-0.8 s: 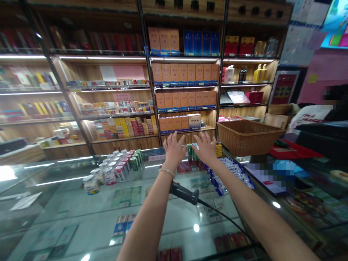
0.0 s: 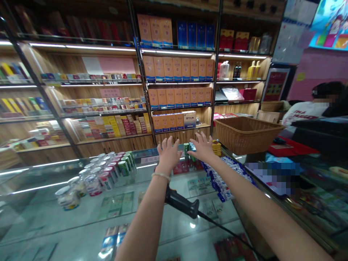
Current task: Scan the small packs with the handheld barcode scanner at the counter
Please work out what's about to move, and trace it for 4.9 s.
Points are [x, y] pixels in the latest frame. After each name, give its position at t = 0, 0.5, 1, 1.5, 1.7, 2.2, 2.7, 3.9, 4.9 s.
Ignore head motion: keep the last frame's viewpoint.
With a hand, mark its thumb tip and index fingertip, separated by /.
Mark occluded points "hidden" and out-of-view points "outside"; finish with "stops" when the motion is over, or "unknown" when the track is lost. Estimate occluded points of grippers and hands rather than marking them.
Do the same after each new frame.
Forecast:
green gum pack: [186, 151] [186, 151] [186, 153] [186, 151] [185, 151] [177, 154] [160, 166] [161, 173] [159, 172]
left hand: [181, 152]/[178, 141] [181, 153]/[179, 142] [181, 153]/[179, 143] [179, 155]/[177, 144] [177, 152]/[173, 139] [167, 156]/[165, 142] [154, 174]/[151, 162] [158, 183]/[155, 176] [152, 176]/[151, 172]
right hand: [188, 151]/[190, 140] [183, 152]/[186, 143] [187, 148]/[187, 145] [188, 147]/[188, 146] [188, 147]/[188, 145] [181, 148]/[181, 148] [167, 158]/[168, 157] [171, 167]/[171, 164] [170, 173]/[170, 161]

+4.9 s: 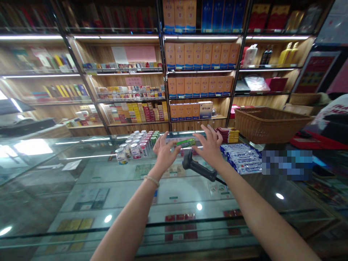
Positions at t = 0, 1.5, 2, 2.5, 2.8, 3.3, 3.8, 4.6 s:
green gum pack: [186, 143] [186, 145] [187, 146] [185, 145] [180, 144] stops
black handheld barcode scanner: [198, 167] [198, 167] [198, 167] [198, 167] [198, 167] [197, 164] [207, 151] [190, 159]
left hand: [179, 146]/[177, 144] [178, 149]/[177, 145] [181, 151]/[178, 147] [178, 150]/[177, 147] [174, 149]/[174, 146] [175, 149]/[174, 147] [172, 149]/[171, 146] [171, 149]/[172, 147]
right hand: [194, 145]/[193, 136] [193, 148]/[192, 141] [194, 147]/[192, 142] [191, 148]/[193, 135] [185, 167]/[196, 151] [191, 171]/[194, 161] [198, 151]/[198, 149] [184, 169]/[188, 158]

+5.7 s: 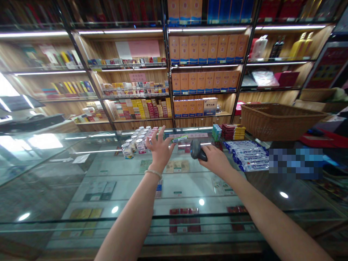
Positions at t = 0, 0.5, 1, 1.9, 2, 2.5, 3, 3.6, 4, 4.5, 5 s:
green gum pack: [180, 138] [181, 139] [181, 139] [188, 139] [189, 139] [191, 140] [190, 141] [189, 142] [186, 138] [180, 139] [174, 137]
black handheld barcode scanner: [203, 154] [202, 157] [203, 159] [204, 163] stops
left hand: [174, 144]/[173, 141] [174, 144]/[174, 141] [175, 144]/[175, 141] [181, 144]/[180, 141] [182, 144]/[182, 141] [184, 146]/[184, 141] [183, 146]/[182, 141] [186, 149]/[185, 142] [183, 145]/[180, 141] [180, 145]/[176, 143] [176, 143]/[171, 140]
right hand: [200, 159]/[201, 151] [198, 164]/[200, 155] [193, 163]/[201, 153] [195, 140]/[197, 139] [196, 139]/[197, 138] [198, 140]/[197, 139] [197, 142]/[197, 136] [196, 142]/[194, 136] [192, 137]/[192, 133] [183, 138]/[183, 135] [176, 134]/[177, 133]

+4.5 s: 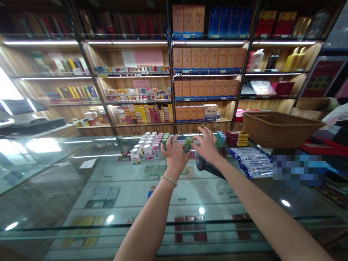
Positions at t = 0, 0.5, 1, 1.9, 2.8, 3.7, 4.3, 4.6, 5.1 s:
green gum pack: [188, 144] [183, 143] [167, 151] [163, 152] [163, 152] [164, 149] [165, 148] [165, 148] [164, 145]
left hand: [188, 151]/[184, 148] [184, 149]/[180, 145] [168, 156]/[165, 153] [159, 158]/[161, 150] [157, 156]/[162, 149] [159, 151]/[163, 145] [159, 151]/[163, 144] [159, 151]/[163, 143] [161, 149]/[160, 138]
right hand: [192, 143]/[192, 141] [185, 140]/[185, 138] [169, 149]/[168, 147] [165, 149]/[165, 148] [168, 158]/[166, 147] [169, 154]/[166, 143] [169, 153]/[166, 143] [169, 153]/[166, 143] [167, 154]/[168, 138]

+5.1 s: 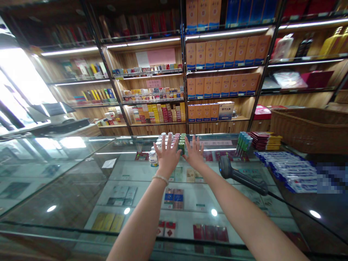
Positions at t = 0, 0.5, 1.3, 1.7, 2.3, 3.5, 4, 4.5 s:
left hand: [179, 150]/[178, 138] [181, 148]/[177, 137] [201, 141]/[196, 130] [219, 141]/[213, 129] [225, 142]/[219, 131] [224, 145]/[220, 135] unknown
right hand: [184, 155]/[185, 138] [183, 154]/[184, 137] [213, 147]/[215, 128] [234, 145]/[236, 127] [243, 146]/[245, 129] [250, 144]/[252, 131] [250, 144]/[249, 133] [250, 142]/[249, 133]

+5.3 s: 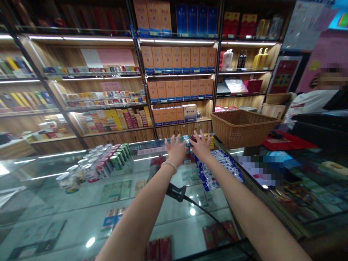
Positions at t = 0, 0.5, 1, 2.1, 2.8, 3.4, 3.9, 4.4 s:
blue-green gum pack: [187, 145] [187, 145] [179, 144] [155, 161] [159, 158] [157, 158] [157, 162] [156, 162]
left hand: [185, 148]/[187, 143] [185, 147]/[187, 146] [176, 146]/[177, 144] [145, 166]/[148, 161] [148, 169]/[145, 162] [145, 170]/[145, 164] [146, 171]/[147, 169] [145, 170]/[143, 166]
right hand: [192, 148]/[189, 141] [191, 146]/[190, 145] [182, 145]/[181, 143] [154, 164]/[151, 158] [162, 154]/[166, 155] [161, 158]/[165, 151] [163, 164]/[160, 159] [161, 163]/[159, 159]

